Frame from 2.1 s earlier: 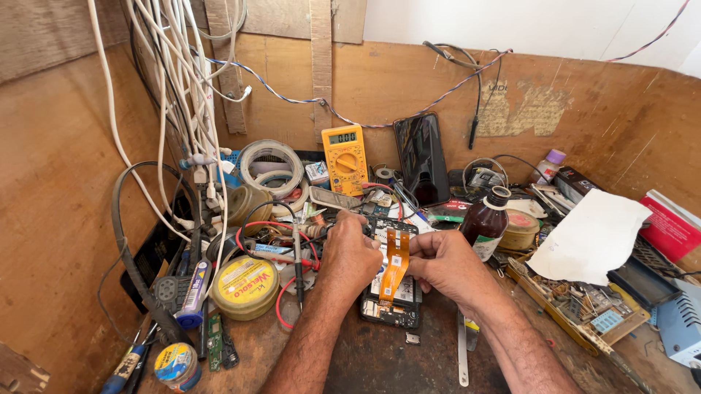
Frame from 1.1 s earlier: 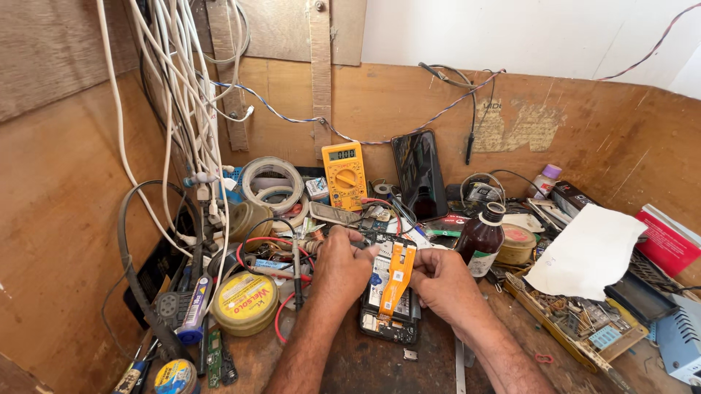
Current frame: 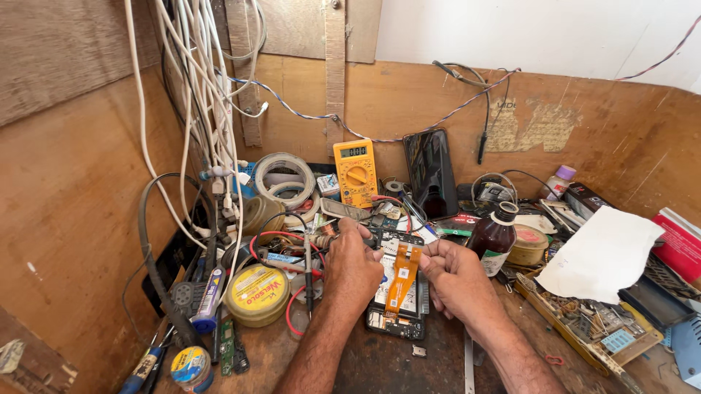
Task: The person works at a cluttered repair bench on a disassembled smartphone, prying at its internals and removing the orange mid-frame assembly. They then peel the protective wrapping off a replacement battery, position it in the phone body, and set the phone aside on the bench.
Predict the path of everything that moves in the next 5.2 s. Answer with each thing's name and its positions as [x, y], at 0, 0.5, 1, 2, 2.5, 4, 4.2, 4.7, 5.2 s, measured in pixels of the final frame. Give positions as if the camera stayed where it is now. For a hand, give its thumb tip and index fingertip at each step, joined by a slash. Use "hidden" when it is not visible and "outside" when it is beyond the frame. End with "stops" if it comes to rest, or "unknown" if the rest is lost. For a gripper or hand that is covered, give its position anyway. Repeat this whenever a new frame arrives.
opened black smartphone: [399, 287] [396, 286] [394, 285] [394, 285] [396, 286] [405, 284] [407, 283] [411, 282] [413, 282]
white-labelled phone battery: [392, 286] [390, 285] [389, 284] [389, 284] [390, 282] [403, 276] [405, 275] [406, 274] [408, 268]
orange flex cable: [402, 278] [402, 277] [402, 277] [405, 278] [405, 279] [420, 292] [425, 297] [431, 316] [439, 310]
left hand: [374, 254]/[363, 237] [369, 250]/[359, 234] [365, 242]/[360, 213] [355, 269]/[353, 270] [370, 275]/[358, 262] [408, 289]/[370, 272] [411, 290]/[373, 272] [417, 290]/[372, 265] [417, 292]/[379, 269]
right hand: [420, 258]/[415, 263] [417, 259]/[413, 264] [416, 260]/[412, 266] [413, 255]/[410, 258] [417, 254]/[412, 258] [476, 297]/[478, 291] [492, 303]/[493, 300] [484, 288]/[491, 284] [470, 283]/[475, 277]

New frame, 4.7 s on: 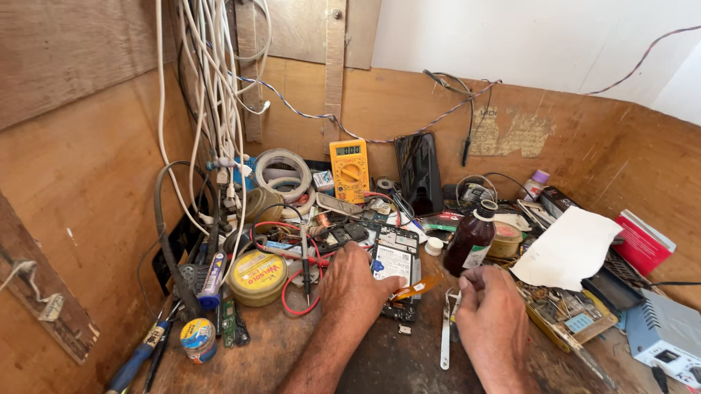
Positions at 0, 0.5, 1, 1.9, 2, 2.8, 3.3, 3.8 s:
opened black smartphone: [398, 271] [400, 272] [404, 273] [415, 273] [398, 287] stops
white-labelled phone battery: [393, 267] [395, 262] [399, 262] [403, 259] [398, 258] [382, 232] [377, 227] [381, 226]
orange flex cable: [415, 288] [420, 285] [432, 283] [440, 286] [435, 289] [399, 277] stops
left hand: [403, 283]/[362, 259] [403, 285]/[368, 264] [413, 280]/[364, 246] [405, 270]/[363, 240] [389, 264]/[360, 231] [361, 224]/[367, 218] [363, 225]/[371, 216] [370, 225]/[378, 216]
right hand: [465, 282]/[471, 278] [452, 277]/[457, 271] [446, 276]/[450, 271] [453, 269]/[457, 260] [454, 269]/[458, 259] [439, 264]/[443, 260] [384, 243]/[387, 238] [387, 242]/[394, 239]

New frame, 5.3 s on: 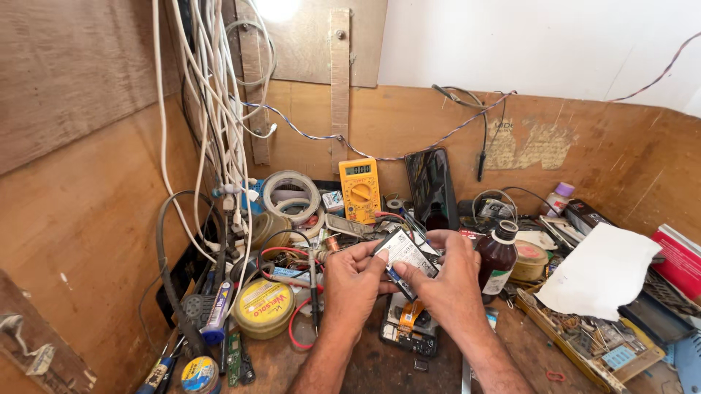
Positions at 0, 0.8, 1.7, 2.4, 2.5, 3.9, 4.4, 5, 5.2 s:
white-labelled phone battery: [405, 260] [412, 256] [416, 255] [416, 258] [415, 258] [407, 246] stops
left hand: [385, 251]/[391, 240] [397, 256]/[400, 248] [378, 242]/[402, 250] [404, 254]/[407, 256] [404, 256]/[408, 259] [409, 273]/[409, 251] [406, 269]/[406, 251] [410, 272]/[411, 266] [410, 270]/[412, 262]
right hand: [400, 263]/[429, 237] [421, 251]/[409, 255] [428, 254]/[415, 260] [435, 253]/[421, 267] [439, 249]/[428, 265] [402, 263]/[410, 264] [398, 263]/[399, 270] [401, 261]/[401, 262] [404, 260]/[402, 265]

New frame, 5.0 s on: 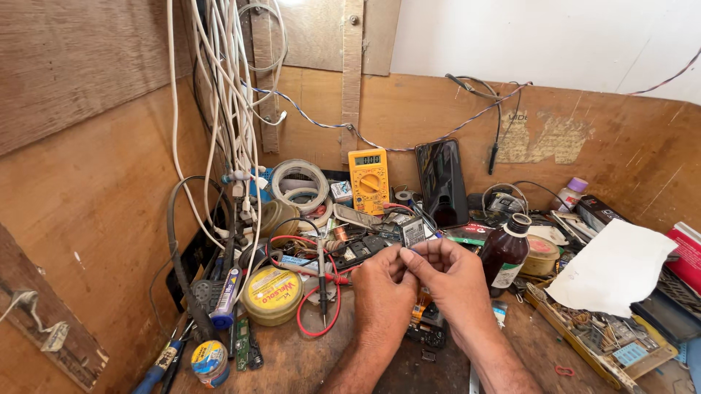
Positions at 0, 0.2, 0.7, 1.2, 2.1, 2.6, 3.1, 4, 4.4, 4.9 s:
white-labelled phone battery: [413, 235] [413, 236] [415, 238] [413, 237] [416, 244] [407, 252] [403, 241] [395, 244] [394, 247] [401, 248]
left hand: [417, 265]/[418, 258] [417, 262]/[420, 255] [411, 266]/[411, 246] [410, 265]/[404, 243] [397, 245]/[405, 244] [392, 245]/[397, 249] [393, 250]/[397, 248] [386, 249]/[379, 237] [383, 249]/[391, 239] [393, 252]/[401, 238]
right hand: [408, 253]/[408, 255] [411, 253]/[409, 258] [411, 251]/[411, 256] [409, 248]/[409, 254] [429, 241]/[419, 248] [423, 245]/[413, 246] [409, 254]/[418, 254] [406, 263]/[409, 252] [402, 267]/[406, 265] [410, 261]/[414, 262]

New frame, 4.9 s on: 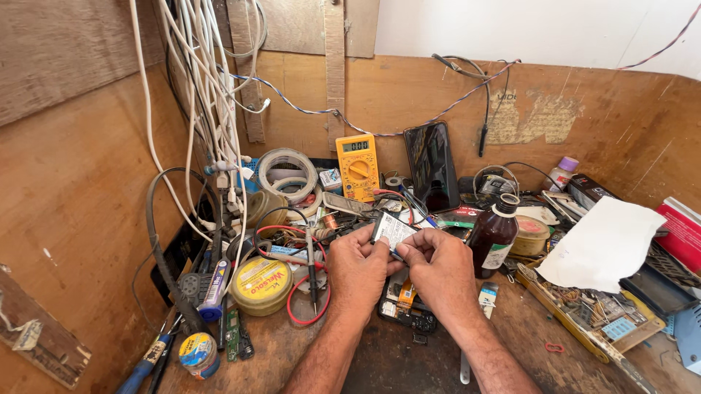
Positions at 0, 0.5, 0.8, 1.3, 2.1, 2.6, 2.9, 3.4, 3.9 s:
white-labelled phone battery: [393, 234] [394, 234] [399, 235] [402, 234] [392, 245] [457, 218] [453, 221] [419, 246] [412, 264]
orange flex cable: [407, 292] [407, 292] [407, 292] [407, 292] [407, 292] [419, 271] [407, 265] [390, 280] [393, 284]
left hand: [386, 239]/[394, 224] [386, 241]/[391, 222] [384, 236]/[390, 220] [392, 240]/[392, 220] [385, 243]/[364, 213] [433, 285]/[393, 261] [416, 290]/[393, 272] [379, 266]/[375, 260] [381, 259]/[384, 254]
right hand: [402, 247]/[407, 248] [401, 248]/[407, 250] [405, 238]/[426, 226] [417, 231]/[418, 223] [405, 238]/[403, 237] [469, 209]/[470, 211] [461, 209]/[464, 211] [429, 233]/[436, 217] [421, 244]/[424, 236]

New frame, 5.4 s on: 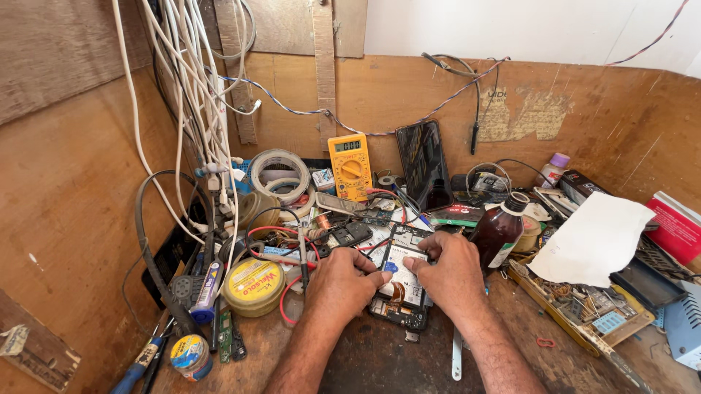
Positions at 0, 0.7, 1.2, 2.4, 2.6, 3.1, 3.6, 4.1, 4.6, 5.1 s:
opened black smartphone: [404, 277] [403, 278] [403, 262] [395, 259] [385, 256] [405, 251] [393, 256] [403, 259] stops
white-labelled phone battery: [403, 275] [403, 276] [406, 266] [397, 265] [390, 259] [407, 255] [397, 261] [408, 263] stops
orange flex cable: [392, 290] [393, 289] [397, 284] [387, 273] [384, 268] [407, 249] [397, 256] [409, 260] stops
left hand: [387, 278]/[368, 277] [391, 274]/[372, 273] [396, 258]/[383, 256] [384, 248]/[380, 244] [371, 241]/[366, 240] [415, 275]/[395, 234] [396, 268]/[383, 244] [405, 269]/[396, 239] [408, 273]/[392, 244] [411, 272]/[396, 246]
right hand: [408, 261]/[424, 246] [409, 263]/[439, 245] [419, 240]/[436, 230] [404, 248]/[407, 240] [411, 233]/[403, 245] [423, 239]/[424, 231] [403, 251]/[412, 236] [409, 240]/[416, 238] [405, 241]/[414, 240] [417, 230]/[417, 239]

